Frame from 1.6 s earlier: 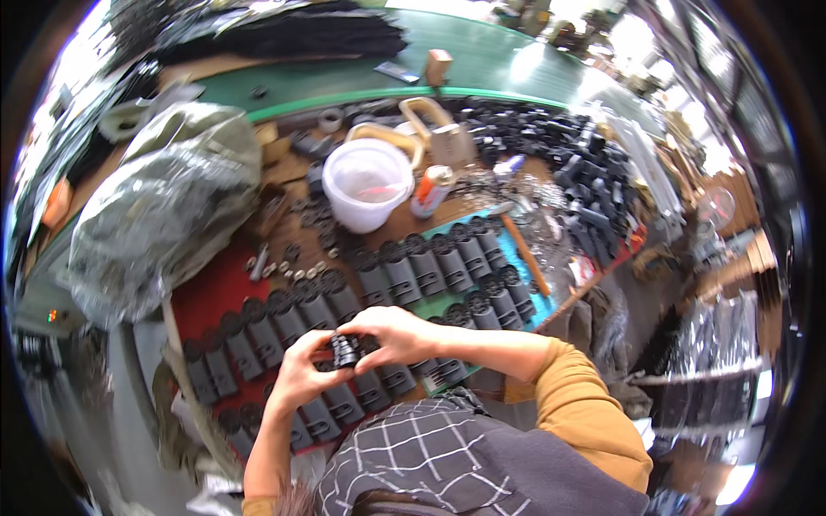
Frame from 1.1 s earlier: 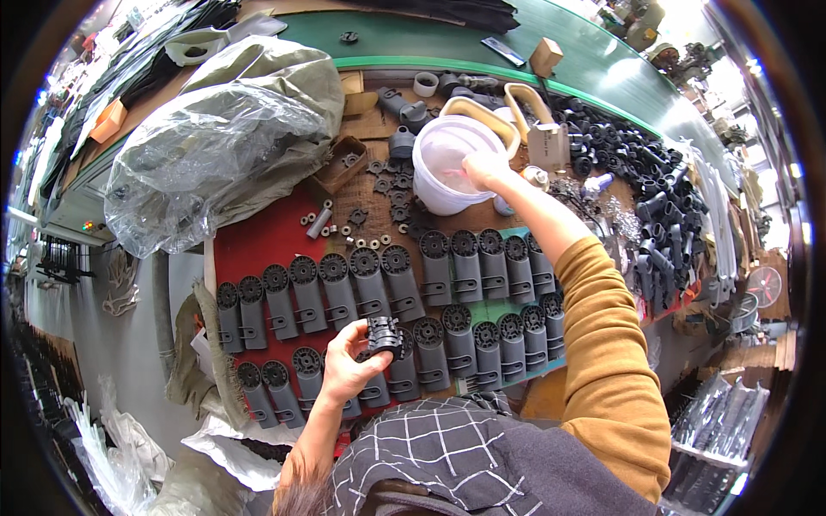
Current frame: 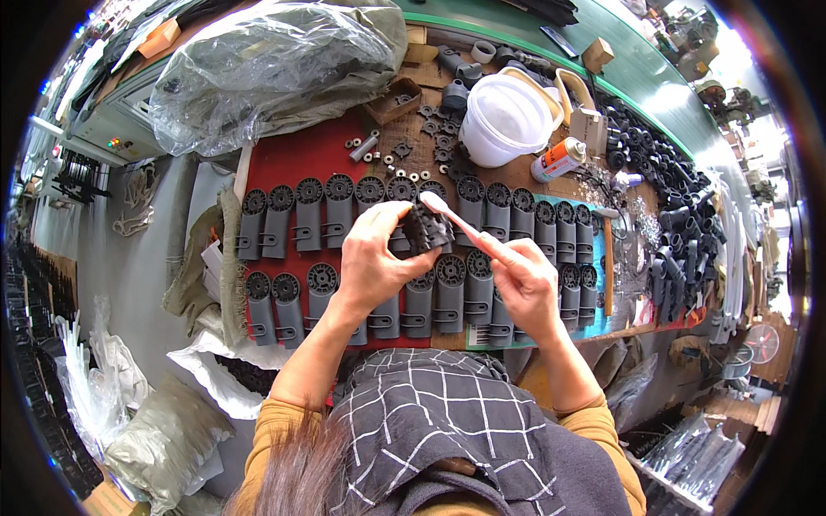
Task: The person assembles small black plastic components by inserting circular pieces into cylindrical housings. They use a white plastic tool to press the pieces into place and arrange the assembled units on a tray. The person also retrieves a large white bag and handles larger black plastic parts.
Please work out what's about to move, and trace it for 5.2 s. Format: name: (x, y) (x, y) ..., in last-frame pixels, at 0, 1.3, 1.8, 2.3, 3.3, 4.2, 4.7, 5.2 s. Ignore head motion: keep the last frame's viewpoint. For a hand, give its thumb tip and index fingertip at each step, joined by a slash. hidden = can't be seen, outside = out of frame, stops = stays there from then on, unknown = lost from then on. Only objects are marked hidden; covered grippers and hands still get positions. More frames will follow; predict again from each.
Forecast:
pink toothbrush: (462, 224) (471, 232) (482, 235) (477, 201) (449, 223) (425, 235) (497, 154) hidden
stack of black toothed discs: (425, 228) (412, 225) (393, 210) (428, 218) (393, 221) (386, 202) (372, 209) (362, 308)
left hand: (428, 249)/(408, 207) (377, 222)/(410, 216) (361, 202)/(403, 204) (419, 233)/(423, 195) (382, 222)/(397, 207) (354, 198)/(401, 201) (346, 212)/(383, 217) (361, 322)/(362, 302)
right hand: (497, 270)/(487, 238) (490, 284)/(492, 251) (482, 283)/(487, 246) (428, 253)/(441, 220) (464, 263)/(467, 231) (452, 266)/(453, 235) (512, 197)/(515, 171) (420, 258)/(420, 254)

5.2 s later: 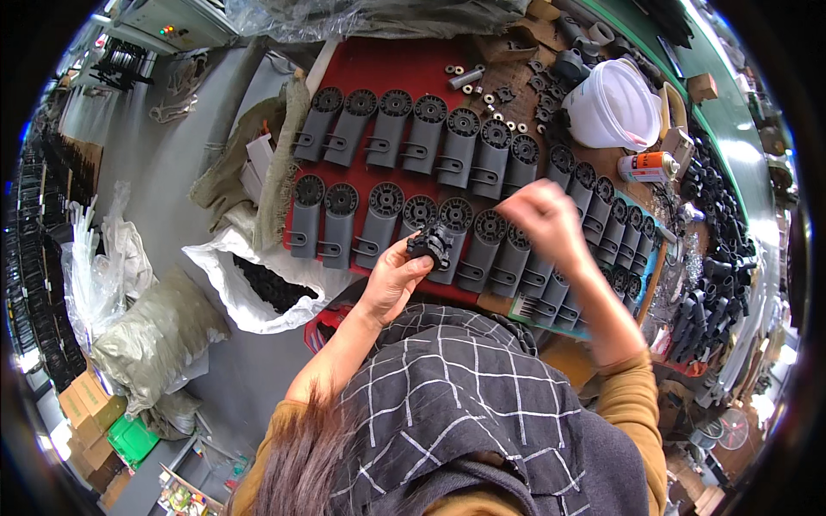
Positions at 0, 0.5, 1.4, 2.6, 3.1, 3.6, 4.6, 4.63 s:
stack of black toothed discs: (430, 245) (388, 242) (329, 238) (355, 230) (349, 228) (376, 226) (381, 222) (381, 222)
left hand: (426, 261)/(431, 239) (378, 260)/(379, 232) (327, 247)/(327, 233) (350, 240)/(351, 226) (347, 238)/(347, 225) (373, 241)/(375, 227) (377, 232)/(375, 220) (378, 232)/(376, 220)
right hand: (509, 211)/(509, 208) (419, 236)/(421, 234) (395, 211)/(402, 191) (428, 227)/(431, 219) (429, 225)/(434, 209) (396, 229)/(397, 226) (458, 228)/(461, 206) (458, 228)/(461, 206)

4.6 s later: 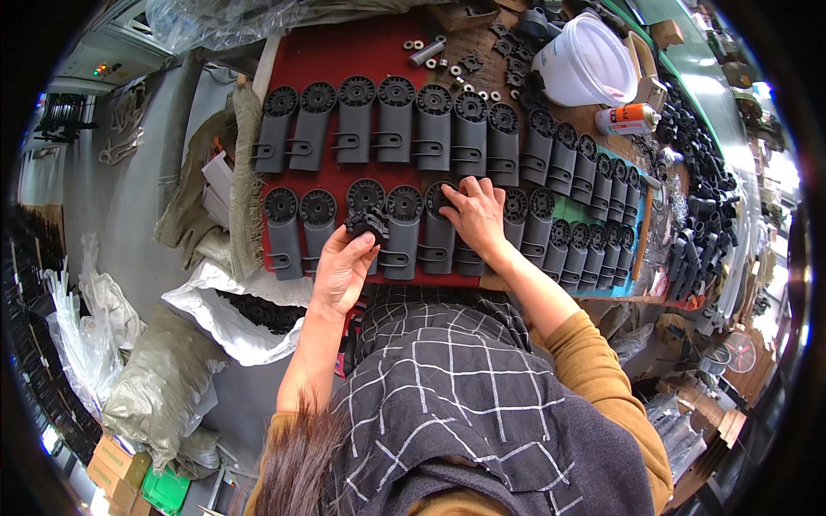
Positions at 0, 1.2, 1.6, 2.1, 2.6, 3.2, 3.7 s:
stack of black toothed discs: (368, 226) (402, 218) (417, 210) (420, 196) (375, 207) (440, 214) (458, 211)
left hand: (366, 238)/(362, 225) (396, 225)/(392, 208) (412, 220)/(408, 204) (413, 205)/(409, 189) (369, 217)/(365, 203) (429, 221)/(429, 209) (452, 218)/(451, 208)
right hand: (445, 212)/(445, 188) (482, 222)/(487, 208) (467, 234)/(480, 211) (478, 224)/(482, 209) (479, 218)/(481, 198) (463, 220)/(459, 216) (514, 215)/(514, 216)

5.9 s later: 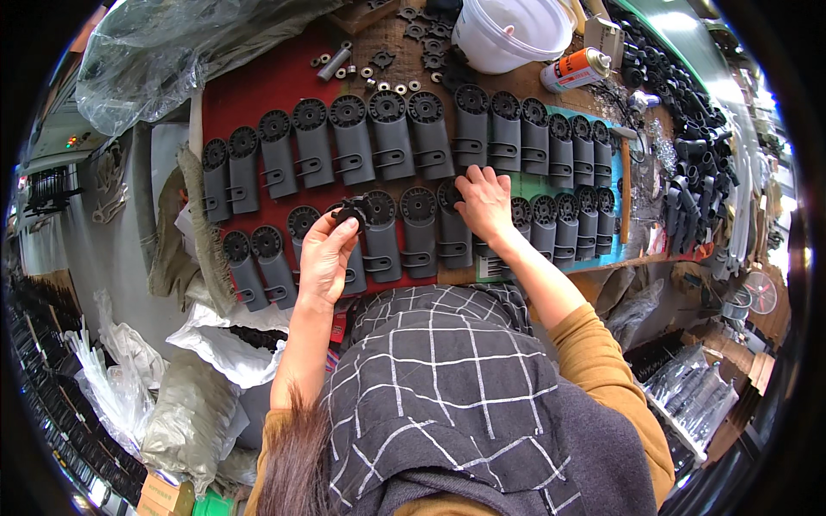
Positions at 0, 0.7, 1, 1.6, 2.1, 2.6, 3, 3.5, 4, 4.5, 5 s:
stack of black toothed discs: (351, 214) (402, 214) (387, 214) (408, 203) hidden hidden hidden hidden hidden hidden hidden
left hand: (351, 221)/(346, 212) (397, 223)/(394, 212) (391, 219)/(380, 212) (411, 208)/(406, 201) (457, 235)/(452, 214) (432, 223)/(428, 206) (413, 211)/(412, 198) (382, 177)/(380, 166) (378, 71)/(368, 58) (419, 49)/(403, 37) (423, 60)/(438, 69)
right hand: (461, 208)/(461, 188) (419, 221)/(420, 218) (484, 191)/(497, 195) (471, 215)/(473, 200) (498, 230)/(499, 226) (521, 227)/(520, 215) (531, 230)/(532, 211) (568, 185)/(579, 173) (434, 73)/(433, 63) (456, 95)/(462, 87) (435, 85)/(445, 74)

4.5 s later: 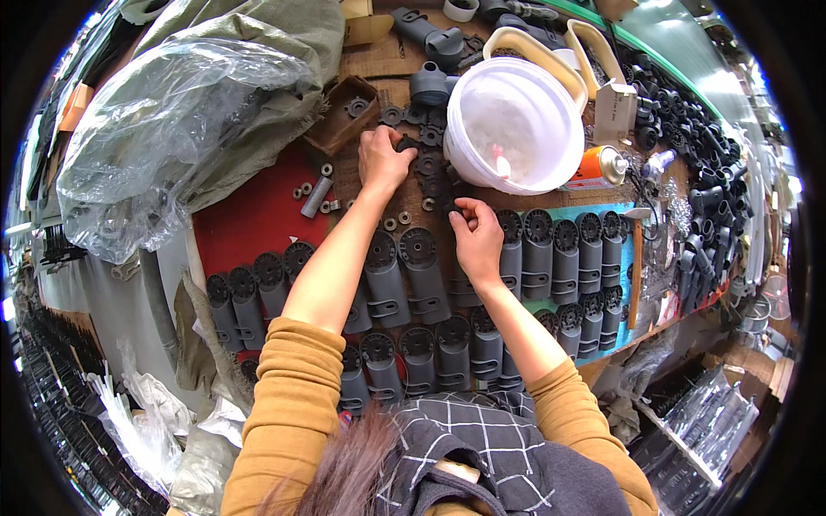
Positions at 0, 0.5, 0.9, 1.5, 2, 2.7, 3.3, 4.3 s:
pink toothbrush: (499, 160) (499, 160) (499, 160) (499, 160) (499, 160) (499, 160) (499, 160) (458, 339)
stack of black toothed discs: hidden (429, 201) (453, 206) (412, 271) (389, 338) (398, 356) (391, 346) (400, 319)
left hand: (410, 151)/(392, 136) (412, 182)/(431, 184) (434, 182)/(425, 165) (372, 246)/(402, 253) (364, 297)/(397, 295) (370, 321)/(403, 325) (398, 360)/(391, 339) (408, 329)/(390, 304)
right hand: (452, 215)/(459, 202) (429, 207)/(439, 188) (453, 221)/(463, 210) (416, 290)/(420, 261) (403, 361)/(402, 339) (413, 371)/(409, 351) (506, 157)/(525, 144) (503, 370)/(495, 351)

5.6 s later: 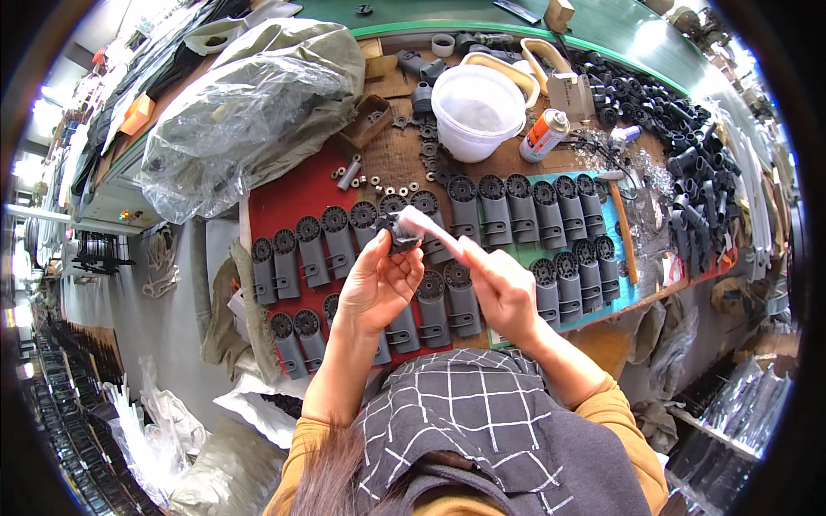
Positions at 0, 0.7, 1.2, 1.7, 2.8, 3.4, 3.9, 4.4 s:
pink toothbrush: (440, 235) (418, 228) (428, 232) (437, 241) (402, 266) (423, 242) (495, 109) (498, 120)
stack of black toothed discs: (401, 232) (383, 235) (391, 237) (372, 228) (384, 231) (383, 237) (414, 249) (478, 266)
left hand: (369, 232)/(402, 237) (360, 229)/(387, 229) (368, 230)/(400, 245) (346, 225)/(380, 237) (357, 229)/(390, 243) (357, 238)/(377, 241) (402, 260)/(403, 253) (477, 276)/(478, 262)
right hand: (475, 268)/(465, 238) (447, 261)/(438, 229) (457, 255)/(456, 225) (476, 264)/(470, 239) (433, 276)/(427, 249) (460, 256)/(457, 231) (510, 122)/(517, 110) (530, 272)/(532, 266)

